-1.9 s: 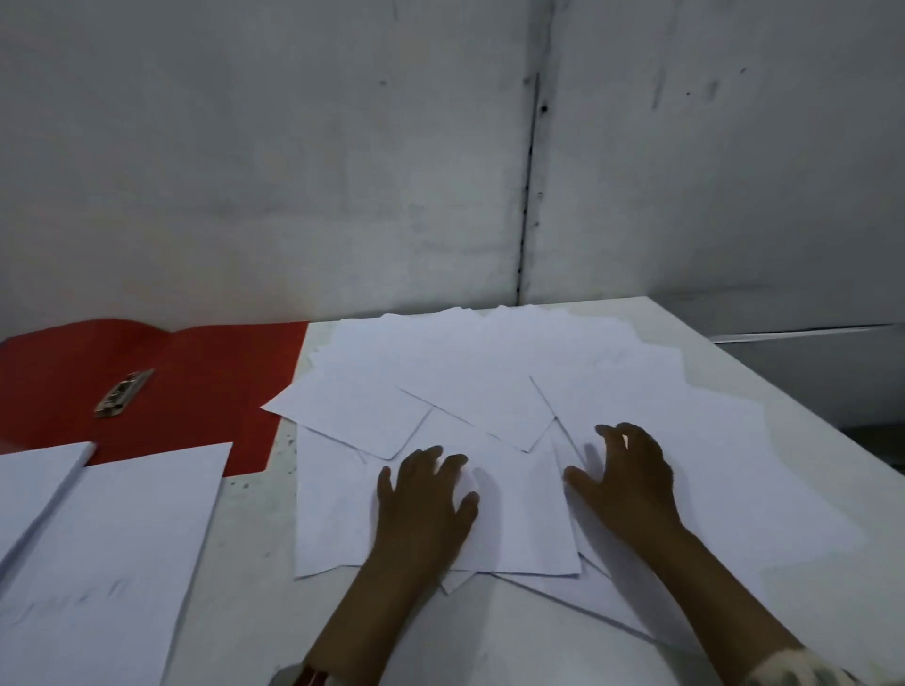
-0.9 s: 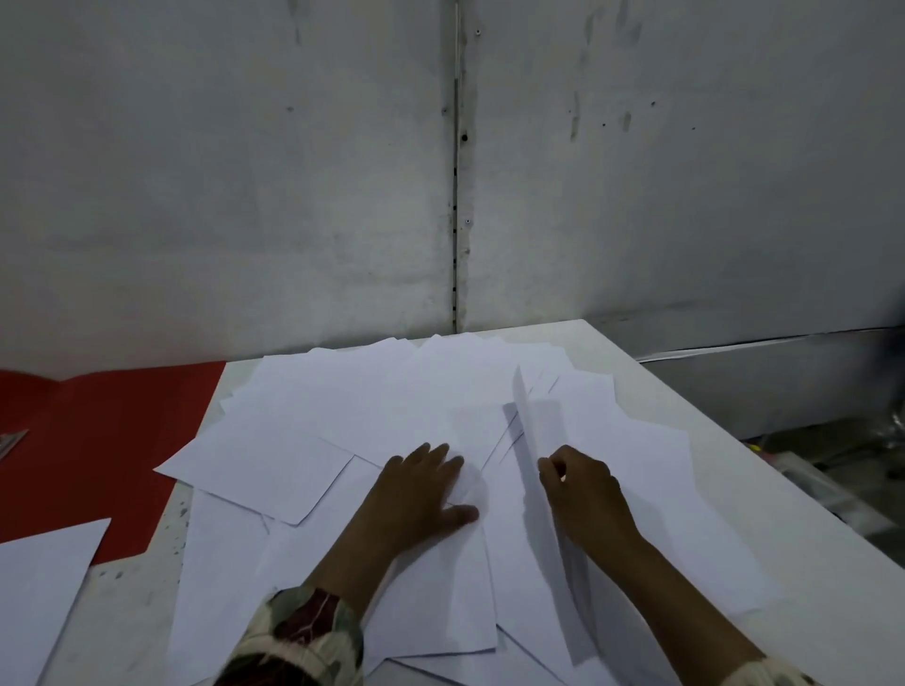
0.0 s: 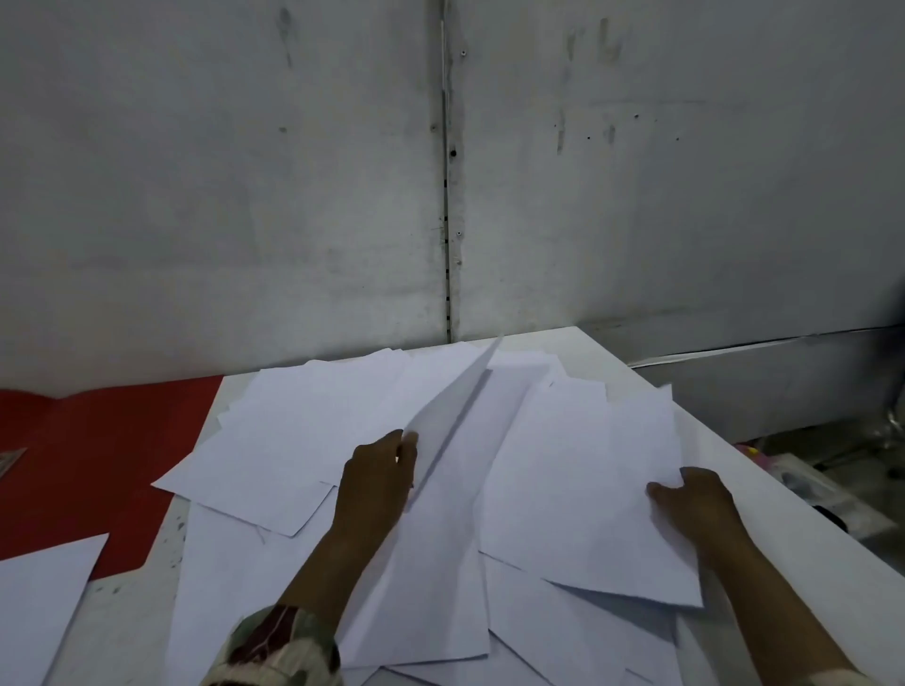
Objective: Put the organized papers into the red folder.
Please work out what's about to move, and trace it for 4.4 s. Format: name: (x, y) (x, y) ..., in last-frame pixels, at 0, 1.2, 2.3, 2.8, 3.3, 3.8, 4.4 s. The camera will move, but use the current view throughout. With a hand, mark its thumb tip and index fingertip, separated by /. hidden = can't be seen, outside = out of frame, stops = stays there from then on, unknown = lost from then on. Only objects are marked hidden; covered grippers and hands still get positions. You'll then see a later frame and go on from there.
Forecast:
stack of white papers: (587, 495) (586, 488) (557, 513) (531, 506) (499, 505) (458, 497) (467, 521)
white paper sheet: (396, 573) (396, 573) (445, 507) (500, 494) hidden hidden hidden
white paper sheet: (276, 446) (276, 446) (276, 446) (276, 446) (276, 446) (297, 432) (405, 490)
left hand: (408, 428)/(406, 458) (502, 614)/(481, 493) (505, 513)/(506, 509) (548, 611)/(562, 581) (351, 521)/(329, 502) (276, 549)/(268, 541) (484, 526)/(485, 518)
right hand: (648, 486)/(671, 478) (645, 476)/(643, 469) (579, 490)/(579, 483) (564, 488)/(562, 487) (568, 486)/(568, 488) (539, 481)/(539, 484) (520, 445)/(522, 462)

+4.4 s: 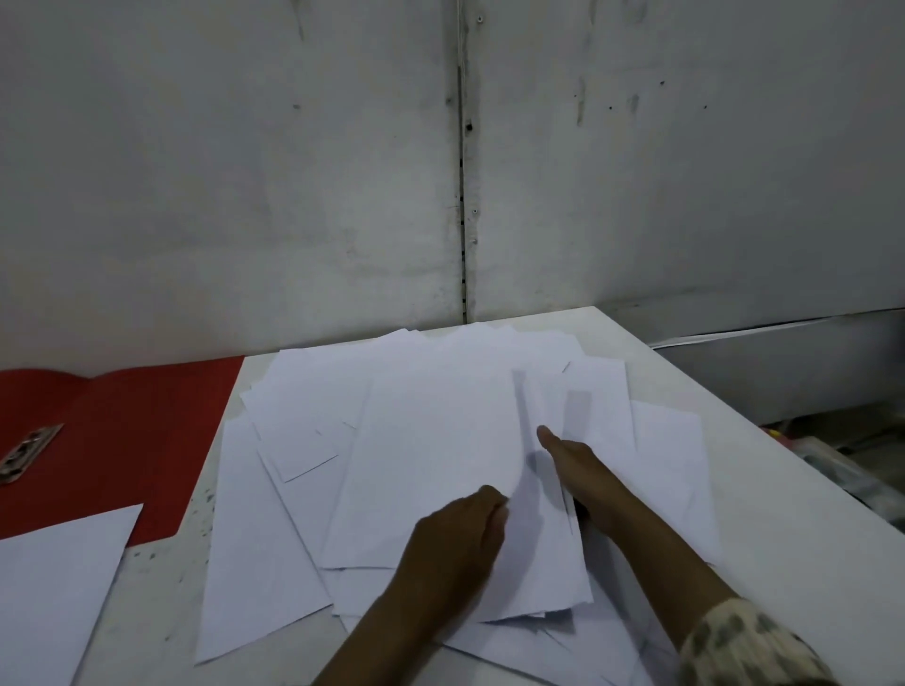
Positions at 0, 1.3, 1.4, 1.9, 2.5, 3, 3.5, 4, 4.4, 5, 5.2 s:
stack of white papers: (488, 495) (624, 502) (625, 502) (602, 500) (553, 505) (557, 486) (622, 520) (618, 515) (568, 512) (517, 502) (519, 488)
white paper sheet: hidden (449, 409) (449, 409) (442, 392) (491, 450) hidden hidden hidden hidden hidden hidden
white paper sheet: hidden hidden hidden hidden hidden hidden (425, 427) (421, 418) (441, 418) (521, 474) hidden
left hand: (505, 500)/(505, 493) (502, 501)/(458, 432) (494, 493)/(457, 438) (440, 428)/(435, 441) (541, 520)/(533, 505) (486, 480)/(478, 448) (487, 542)/(447, 453) (405, 543)/(415, 510) (470, 445)/(461, 462) (594, 528)/(571, 526) (495, 476)/(492, 482)
right hand: (539, 423)/(541, 441) (692, 483)/(696, 485) (693, 482)/(697, 484) (680, 482)/(682, 480) (611, 441)/(598, 451) (616, 472)/(612, 454) (699, 498)/(695, 480) (693, 496)/(691, 481) (635, 489)/(631, 476) (578, 465)/(576, 464) (591, 476)/(590, 472)

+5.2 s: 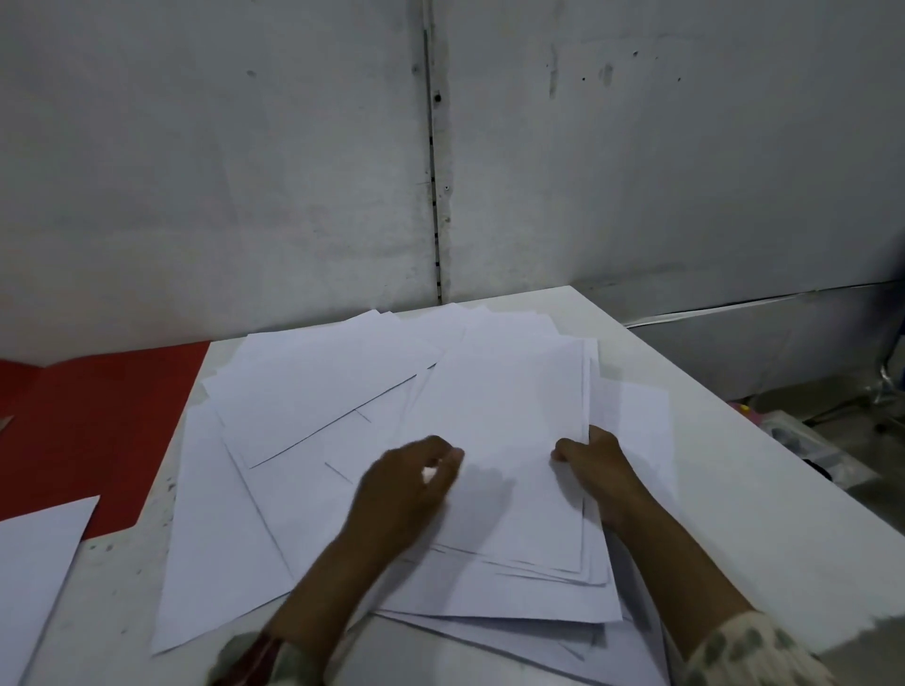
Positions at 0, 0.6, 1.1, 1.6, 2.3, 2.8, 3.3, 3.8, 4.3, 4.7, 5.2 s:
stack of white papers: (488, 467) (478, 472) (471, 465) (477, 464) (437, 483) (451, 476) (404, 514) (317, 518) (309, 508) (311, 514) (330, 512)
white paper sheet: (318, 385) (318, 385) (306, 364) (310, 362) (413, 469) hidden hidden hidden hidden hidden hidden
white paper sheet: hidden hidden hidden hidden hidden hidden (547, 419) (547, 419) (510, 411) (462, 426) (324, 500)
left hand: (459, 455)/(459, 461) (288, 457)/(276, 432) (258, 468)/(245, 439) (275, 419)/(277, 400) (511, 497)/(522, 471) (461, 461)/(442, 429) (338, 472)/(322, 456) (235, 491)/(230, 474) (218, 492)/(212, 482) (230, 484)/(215, 480) (269, 485)/(219, 477)
right hand: (560, 452)/(558, 449) (548, 443)/(544, 438) (547, 445)/(545, 443) (548, 445)/(545, 439) (520, 412)/(520, 423) (518, 457)/(510, 450) (438, 448)/(457, 430) (505, 429)/(550, 395) (587, 401)/(587, 418) (537, 407)/(540, 405) (408, 446)/(414, 430)

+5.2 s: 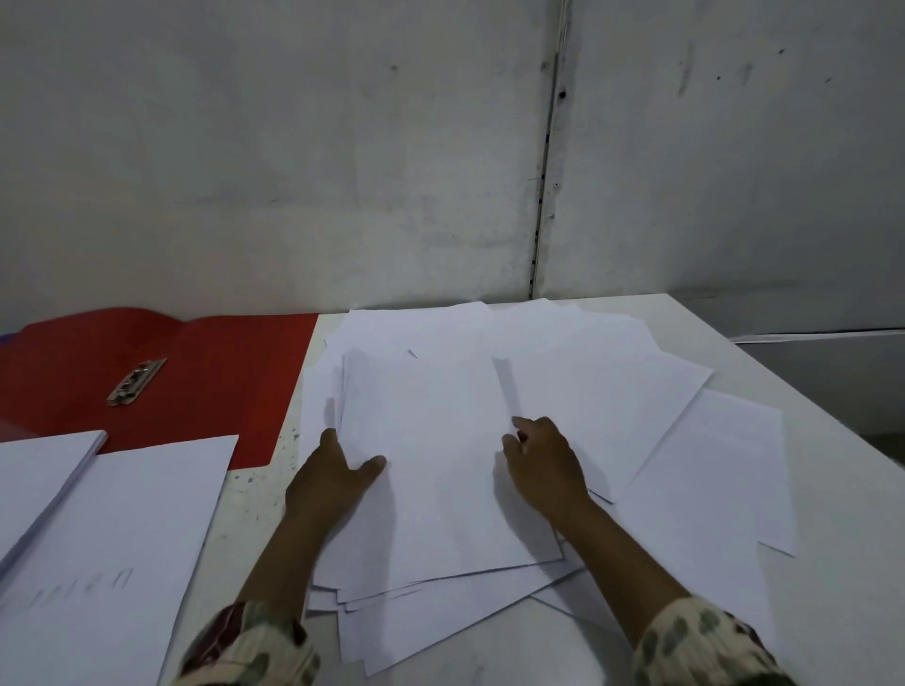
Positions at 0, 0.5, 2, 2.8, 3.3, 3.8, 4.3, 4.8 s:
stack of white papers: (431, 481) (433, 477) (432, 500) (440, 489) (417, 481) (408, 493) (420, 511) (420, 499)
white paper sheet: (608, 410) (603, 406) (445, 487) hidden hidden hidden hidden hidden
white paper sheet: hidden (560, 355) (560, 355) (504, 339) (551, 352) (546, 363) (435, 444) (422, 474)
left hand: (383, 447)/(336, 433) (376, 451)/(337, 438) (364, 438)/(339, 419) (357, 450)/(333, 430) (329, 446)/(305, 424) (322, 450)/(290, 418) (317, 442)/(300, 420) (337, 441)/(311, 425)
right hand: (513, 430)/(515, 416) (608, 429)/(664, 403) (513, 432)/(509, 410) (509, 369)/(515, 356) (577, 383)/(598, 364) (570, 396)/(608, 373) (519, 412)/(521, 388) (480, 435)/(495, 414)

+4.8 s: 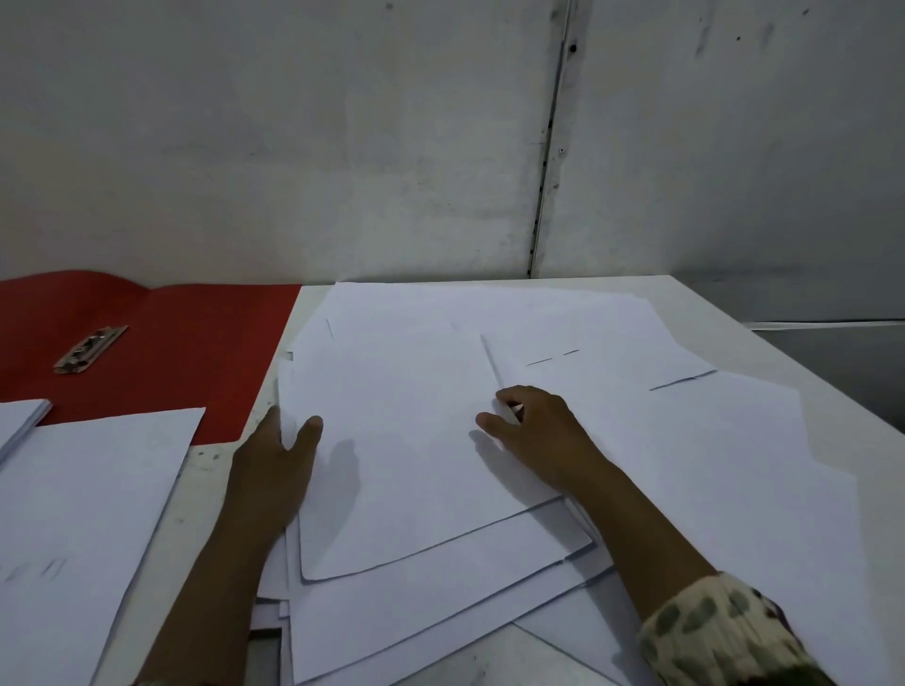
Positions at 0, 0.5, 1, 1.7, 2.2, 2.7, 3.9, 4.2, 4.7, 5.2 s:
stack of white papers: (410, 481) (413, 478) (396, 461) (397, 460) (402, 479) (408, 492) (369, 475) (374, 482) (402, 492) (396, 486)
white paper sheet: hidden (679, 487) (695, 512) (722, 397) (553, 434) (408, 485) hidden hidden hidden hidden
white paper sheet: hidden hidden hidden hidden hidden (624, 480) (605, 367) (587, 372) (438, 470) hidden
left hand: (318, 414)/(288, 396) (326, 434)/(280, 398) (306, 431)/(282, 402) (301, 433)/(277, 403) (324, 434)/(292, 397) (334, 434)/(319, 422) (274, 434)/(263, 401) (280, 437)/(262, 408) (299, 418)/(277, 411) (307, 440)/(281, 422)
right hand: (479, 411)/(495, 389) (615, 411)/(667, 373) (664, 430)/(683, 420) (809, 412)/(789, 428) (640, 386)/(646, 363) (499, 417)/(505, 421) (693, 391)/(685, 416) (664, 390)/(654, 408) (532, 394)/(532, 379) (552, 402)/(591, 391)

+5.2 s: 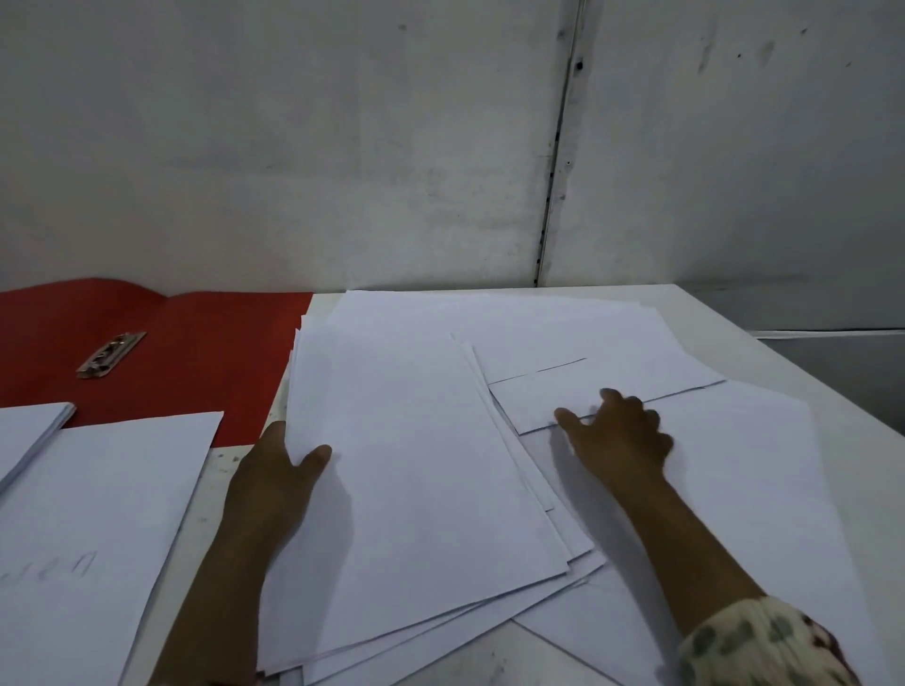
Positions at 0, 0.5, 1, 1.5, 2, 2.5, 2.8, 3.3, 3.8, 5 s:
stack of white papers: (410, 488) (409, 486) (406, 487) (406, 499) (405, 493) (400, 485) (404, 495) (394, 493) (395, 483) (383, 487)
white paper sheet: (622, 375) (613, 353) (666, 357) (518, 404) (425, 484) hidden hidden hidden hidden hidden
white paper sheet: (516, 332) (516, 332) (516, 332) (516, 332) (516, 332) (516, 332) (494, 327) (598, 336) (556, 352) (396, 450)
left hand: (325, 442)/(298, 425) (325, 442)/(300, 421) (321, 442)/(295, 421) (320, 440)/(296, 422) (328, 421)/(306, 419) (309, 444)/(283, 409) (311, 445)/(290, 409) (299, 434)/(271, 398) (301, 444)/(276, 413) (309, 439)/(292, 431)
right hand: (562, 407)/(600, 396) (588, 368)/(599, 362) (694, 386)/(704, 376) (590, 426)/(579, 408) (520, 453)/(517, 409) (496, 397)/(508, 371) (468, 384)/(475, 352) (580, 365)/(623, 347) (585, 370)/(604, 354) (465, 397)/(454, 352)

